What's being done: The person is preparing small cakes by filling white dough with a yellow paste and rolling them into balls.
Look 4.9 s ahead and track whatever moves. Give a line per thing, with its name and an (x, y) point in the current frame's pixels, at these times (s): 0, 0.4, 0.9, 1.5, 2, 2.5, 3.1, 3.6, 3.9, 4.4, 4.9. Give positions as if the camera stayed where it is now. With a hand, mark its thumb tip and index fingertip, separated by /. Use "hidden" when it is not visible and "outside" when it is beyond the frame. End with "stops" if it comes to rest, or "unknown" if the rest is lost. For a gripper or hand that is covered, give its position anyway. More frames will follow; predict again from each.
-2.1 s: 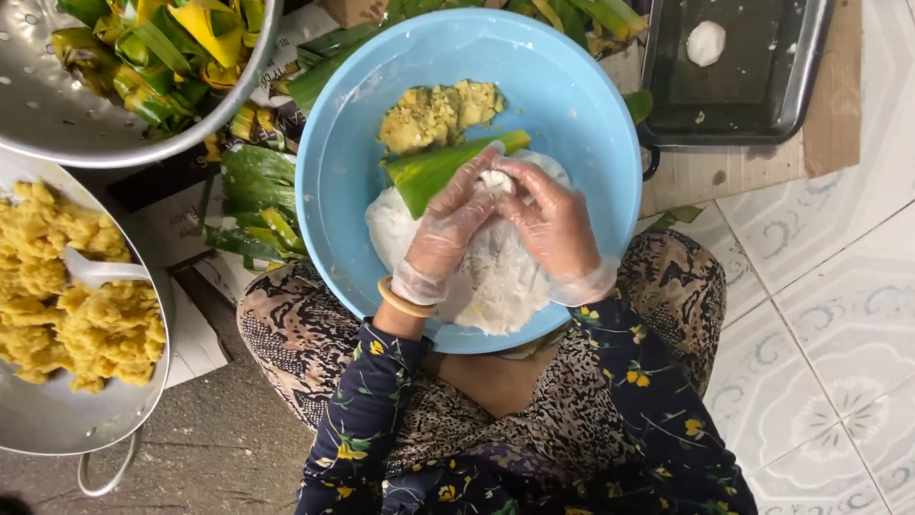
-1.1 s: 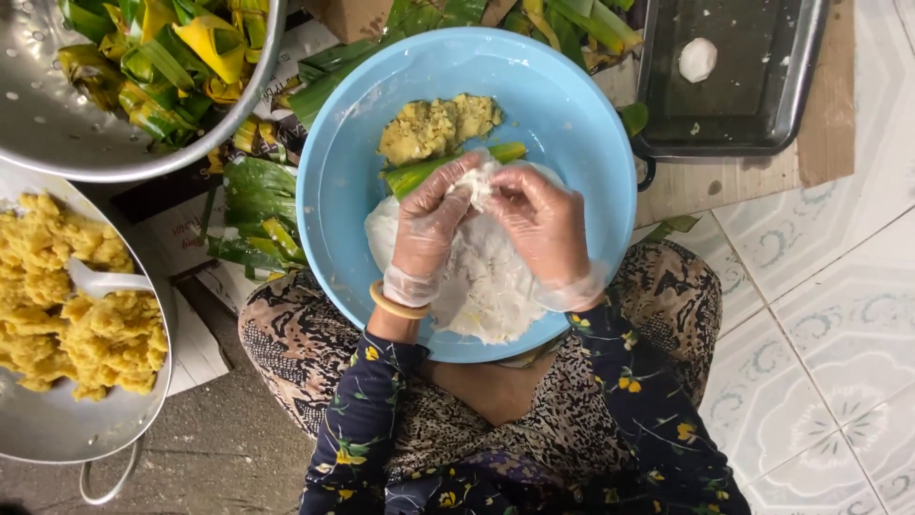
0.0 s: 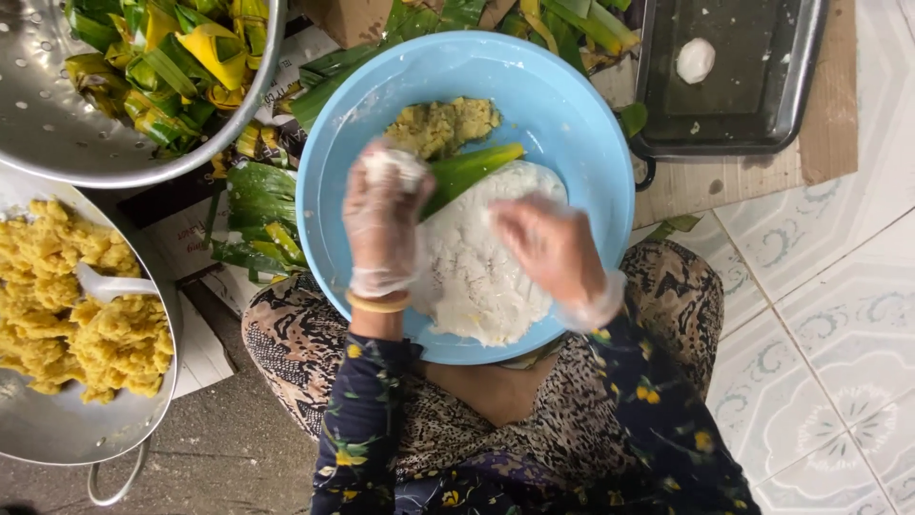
white dough ball: (392, 169) (374, 142) (385, 139) (407, 148) (423, 159) (452, 172) (454, 173) (496, 171) (510, 186) (495, 164) (476, 183)
pinch of yellow paste: hidden hidden (442, 134) (463, 127) (473, 153) (459, 170) (459, 180) (503, 181) hidden hidden hidden
left hand: (389, 155)/(380, 140) (374, 129)/(365, 115) (406, 142)/(377, 109) (385, 133)/(394, 114) (413, 154)/(408, 127) (435, 163)/(441, 132) (437, 171)/(441, 145) (494, 182)/(485, 136) (503, 218)/(527, 165) (474, 166)/(489, 152) (468, 167)/(474, 150)
right hand: (498, 221)/(490, 216) (486, 179)/(484, 178) (443, 148)/(441, 126) (464, 144)/(460, 118) (477, 168)/(473, 140) (480, 174)/(461, 154) (460, 182)/(489, 111) (491, 195)/(511, 160) (502, 203)/(507, 166) (496, 185)/(499, 168) (489, 186)/(485, 176)

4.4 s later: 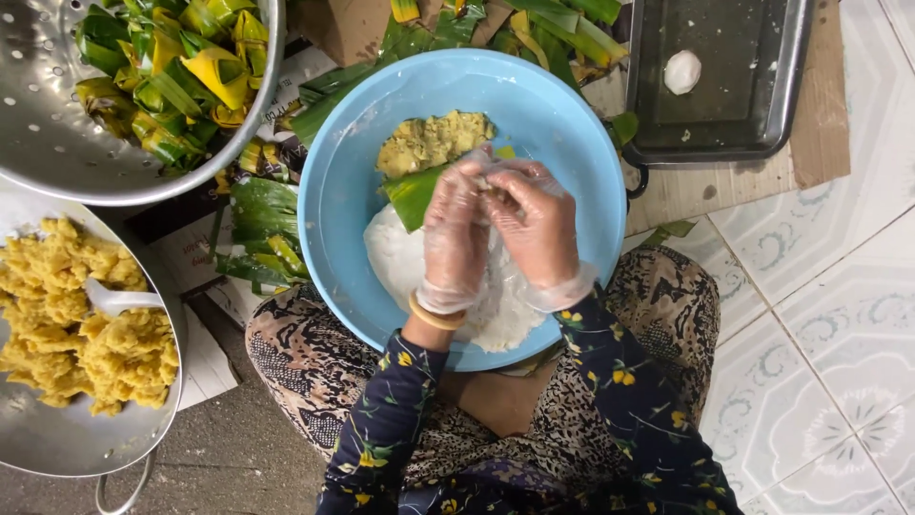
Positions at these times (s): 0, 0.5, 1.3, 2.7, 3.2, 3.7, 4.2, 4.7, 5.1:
white dough ball: (482, 175) (465, 193) (489, 192) (452, 202) (490, 208) (553, 154) (618, 98) (684, 41) (647, 47)
left hand: (461, 177)/(476, 163) (456, 178)/(461, 161) (449, 189)/(477, 150) (432, 180)/(444, 167) (441, 198)/(483, 151) (532, 218)/(484, 145) (473, 184)/(432, 122) (346, 193)/(369, 150) (347, 183)/(373, 148)
right hand: (484, 194)/(486, 178) (477, 196)/(472, 186) (485, 209)/(485, 166) (498, 260)/(489, 257) (480, 206)/(474, 157) (498, 202)/(472, 185) (497, 210)/(471, 169) (685, 52)/(697, 23) (495, 228)/(481, 195)

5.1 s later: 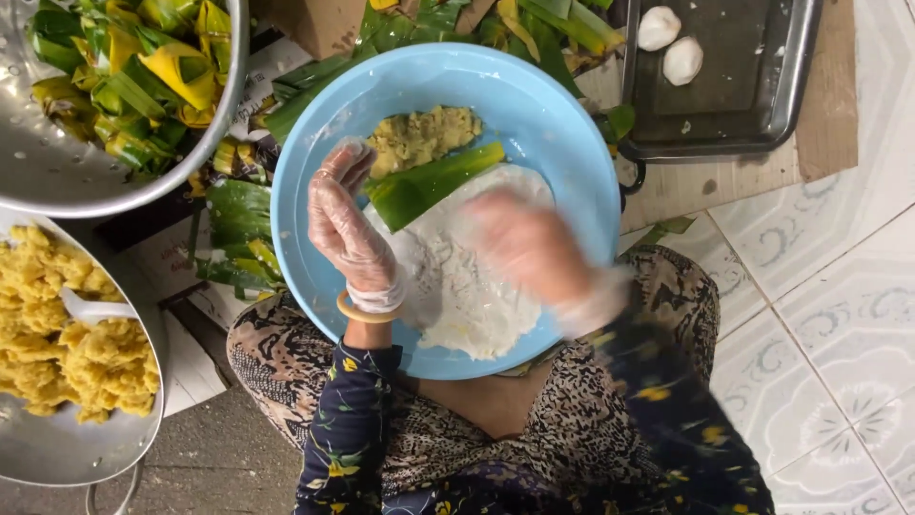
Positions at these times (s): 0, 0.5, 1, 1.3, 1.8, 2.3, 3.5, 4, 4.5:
white dough ball: hidden hidden (471, 200) (451, 195) (415, 188) (452, 194) (388, 181) (426, 187) (366, 179)
left hand: (325, 189)/(353, 149) (347, 172)/(371, 143) (381, 170)/(405, 152) (459, 198)/(456, 165) (365, 165)/(409, 159) (437, 191)/(441, 165) (401, 177)/(384, 150) (410, 176)/(418, 150) (364, 169)/(347, 144)
right hand: (487, 227)/(472, 194) (433, 248)/(425, 229) (464, 218)/(458, 190) (460, 215)/(467, 155) (447, 245)/(438, 237) (458, 198)/(456, 178) (487, 194)/(477, 178) (436, 201)/(434, 171) (462, 244)/(456, 237)

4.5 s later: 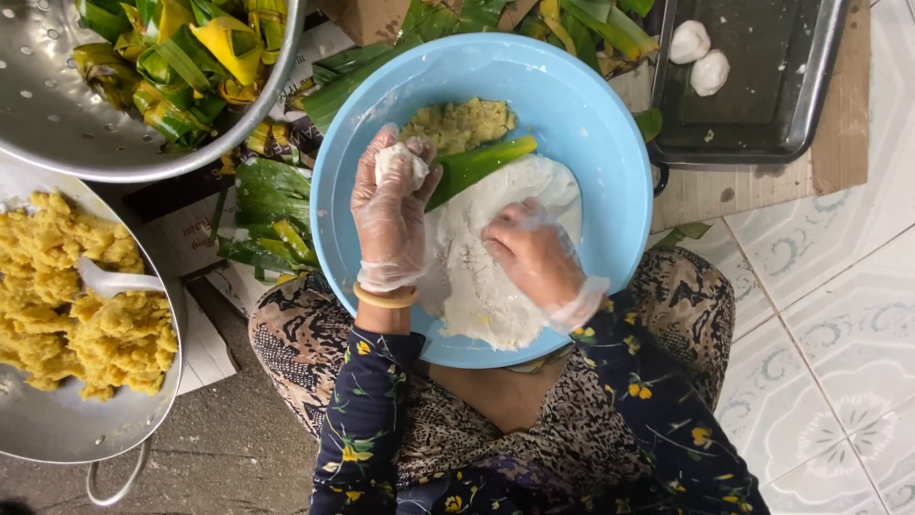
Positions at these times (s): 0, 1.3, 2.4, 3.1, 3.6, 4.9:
white dough ball: (400, 167) (433, 166) (446, 170) (443, 163) (469, 164) (460, 189)
pinch of yellow paste: hidden (496, 154) (459, 175) (454, 168) (474, 176) (479, 186)
left hand: (400, 157)/(384, 131) (418, 155)/(424, 128) (441, 169)/(443, 134) (439, 173)/(434, 131) (439, 171)/(462, 125) (438, 181)/(431, 118)
right hand: (486, 239)/(479, 231) (499, 158)/(493, 129) (464, 181)/(455, 170) (452, 185)/(459, 139) (460, 184)/(468, 160) (461, 205)/(456, 160)

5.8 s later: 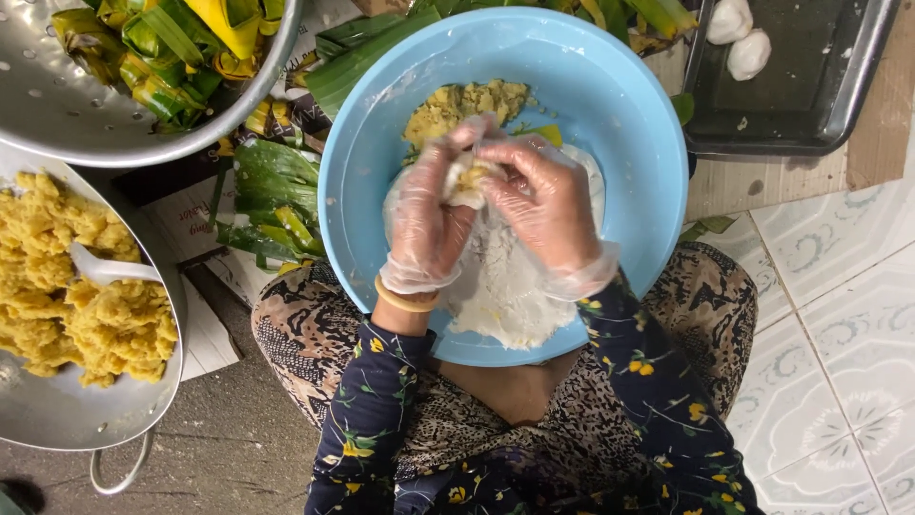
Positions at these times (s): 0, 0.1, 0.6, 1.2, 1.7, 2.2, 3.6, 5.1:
white dough ball: (467, 180) (473, 186) (475, 188) (470, 172) (486, 172) (474, 169) (505, 181) (482, 180)
left hand: (435, 142)/(468, 125) (451, 146)/(477, 130) (462, 152)/(479, 144) (443, 158)/(473, 150) (468, 161)/(472, 117) (492, 172)/(487, 133) (488, 192)/(469, 111) (417, 150)/(477, 114)
right hand: (475, 175)/(476, 151) (474, 175)/(474, 160) (485, 183)/(488, 163) (465, 200)/(472, 176) (492, 181)/(496, 146) (495, 180)/(492, 171) (494, 187)/(497, 144) (512, 178)/(506, 158)

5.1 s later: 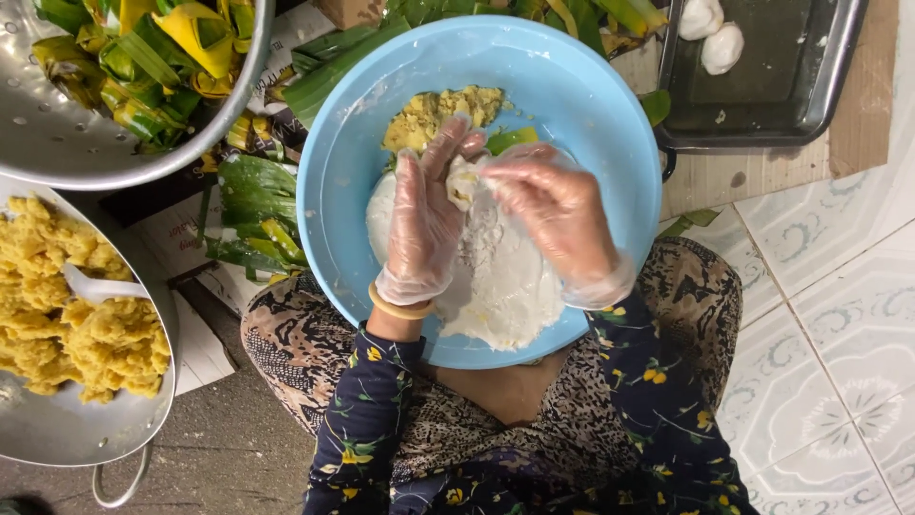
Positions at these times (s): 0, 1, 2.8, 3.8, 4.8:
white dough ball: (463, 183) (441, 171) hidden hidden (482, 167)
left hand: (395, 156)/(456, 117) (400, 148)/(431, 122) (470, 145)/(427, 73) (488, 153)/(462, 79) (460, 151)/(483, 124)
right hand: (493, 180)/(486, 160) (479, 225)/(477, 229) (504, 183)/(468, 152) (523, 174)/(488, 135) (504, 172)/(505, 153)

